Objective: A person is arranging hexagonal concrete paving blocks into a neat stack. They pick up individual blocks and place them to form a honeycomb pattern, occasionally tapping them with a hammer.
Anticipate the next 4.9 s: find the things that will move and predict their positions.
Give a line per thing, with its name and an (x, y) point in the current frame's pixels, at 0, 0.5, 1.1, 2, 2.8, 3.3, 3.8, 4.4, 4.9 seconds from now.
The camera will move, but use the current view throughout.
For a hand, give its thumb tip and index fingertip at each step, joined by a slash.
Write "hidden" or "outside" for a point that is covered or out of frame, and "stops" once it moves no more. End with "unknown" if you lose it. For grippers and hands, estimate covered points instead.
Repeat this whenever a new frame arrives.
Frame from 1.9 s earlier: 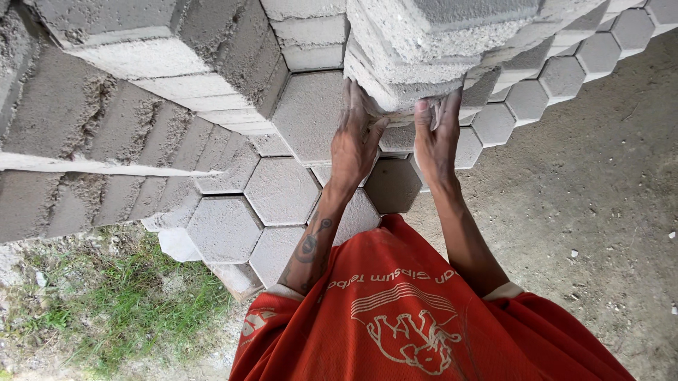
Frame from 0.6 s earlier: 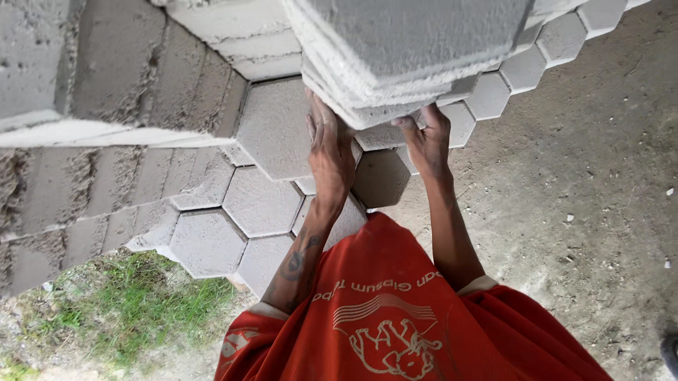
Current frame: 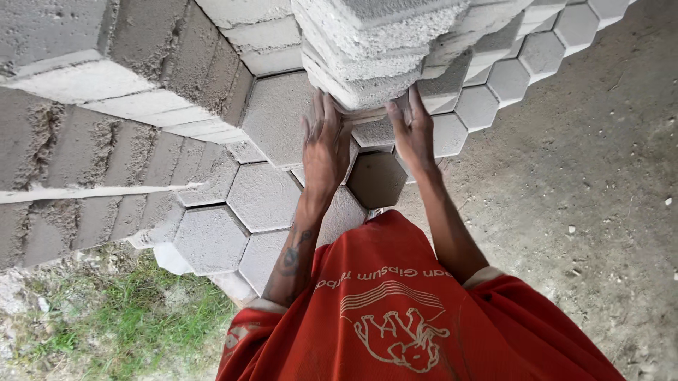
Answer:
left hand: (352, 126)/(328, 96) (290, 176)/(249, 159) (294, 165)/(259, 153) (351, 277)/(350, 264) (425, 255)/(406, 247) (450, 252)/(431, 238) (447, 222)/(427, 220) (451, 165)/(443, 164) (420, 158)/(410, 159)
right hand: (393, 103)/(413, 83) (318, 161)/(332, 133) (314, 162)/(326, 142) (414, 281)/(415, 273) (479, 250)/(474, 235) (464, 228)/(461, 212) (464, 190)/(451, 180) (425, 149)/(422, 137) (416, 151)/(413, 141)

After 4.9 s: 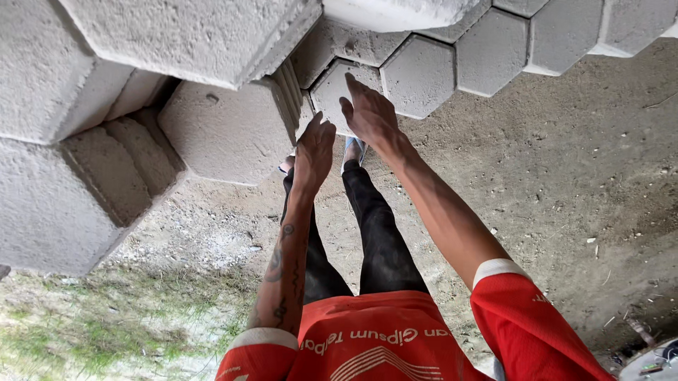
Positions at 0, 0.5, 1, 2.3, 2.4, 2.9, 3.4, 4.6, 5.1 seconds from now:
hexagonal concrete paver with a small dent: (226, 129) (226, 129) (222, 125) (244, 155) (242, 159) (239, 159) (237, 168) hidden hidden
left hand: (332, 125)/(321, 112) (323, 135)/(314, 125) (204, 184)/(222, 175) (218, 194)/(213, 188) (209, 195)/(209, 189) (209, 198)/(206, 190) (197, 202)/(192, 184) unknown
right hand: (342, 101)/(346, 76) (338, 128)/(342, 110) (248, 129)/(277, 96) (231, 141)/(247, 97) (230, 144)/(248, 100) (228, 148)/(237, 104) (213, 164)/(223, 119) unknown

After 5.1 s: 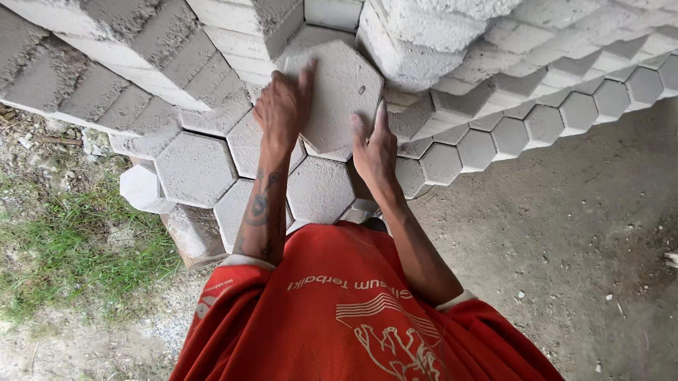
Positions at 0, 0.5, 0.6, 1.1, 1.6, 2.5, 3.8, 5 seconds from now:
hexagonal concrete paver with a small dent: (334, 95) (331, 95) (332, 92) (332, 96) (334, 104) (334, 104) (328, 90) (320, 64)
left hand: (313, 62)/(292, 92) (293, 127)/(274, 100) (285, 121)/(272, 98) (294, 101)/(286, 70) (369, 47)/(373, 24) (365, 30)/(346, 27) (297, 104)/(276, 82) (299, 111)/(265, 72)
right hand: (354, 117)/(383, 99) (356, 113)/(383, 96) (360, 112)/(385, 95) (357, 107)/(383, 87) (410, 80)/(446, 53) (409, 92)/(440, 86) (344, 120)/(370, 110) (318, 114)/(360, 85)

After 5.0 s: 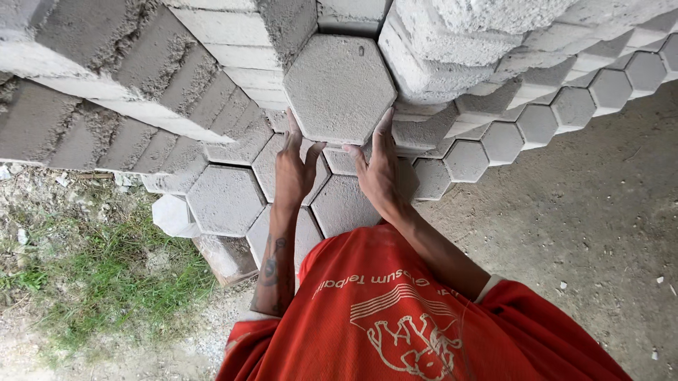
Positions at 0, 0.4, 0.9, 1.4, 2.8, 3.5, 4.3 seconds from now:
plain hexagonal concrete paver: (407, 180) (407, 180) (407, 180) (407, 180) (407, 180) (407, 180) (393, 181)
left hand: (327, 144)/(289, 110) (326, 140)/(289, 104) (283, 106)/(269, 91) (291, 95)/(264, 76) (438, 248)/(424, 227) (468, 238)/(444, 224) (402, 260)/(388, 254)
right hand: (346, 145)/(387, 111) (343, 147)/(388, 109) (368, 146)/(382, 165) (362, 160)/(380, 124) (445, 268)/(450, 242) (511, 233)/(509, 213) (402, 174)/(415, 162)

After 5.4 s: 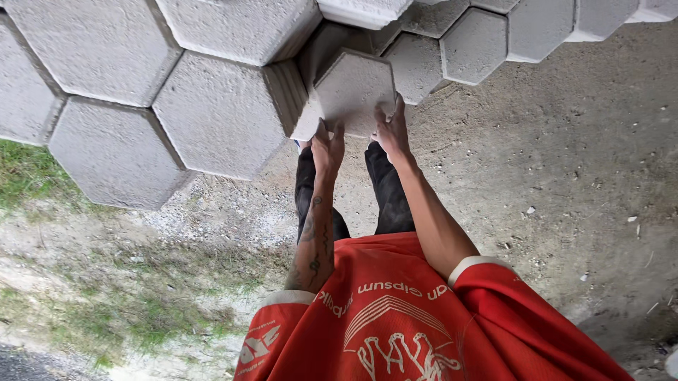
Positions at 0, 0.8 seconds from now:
left hand: (342, 126)/(327, 121) (340, 114)/(318, 98)
right hand: (383, 104)/(399, 90) (374, 96)/(390, 76)

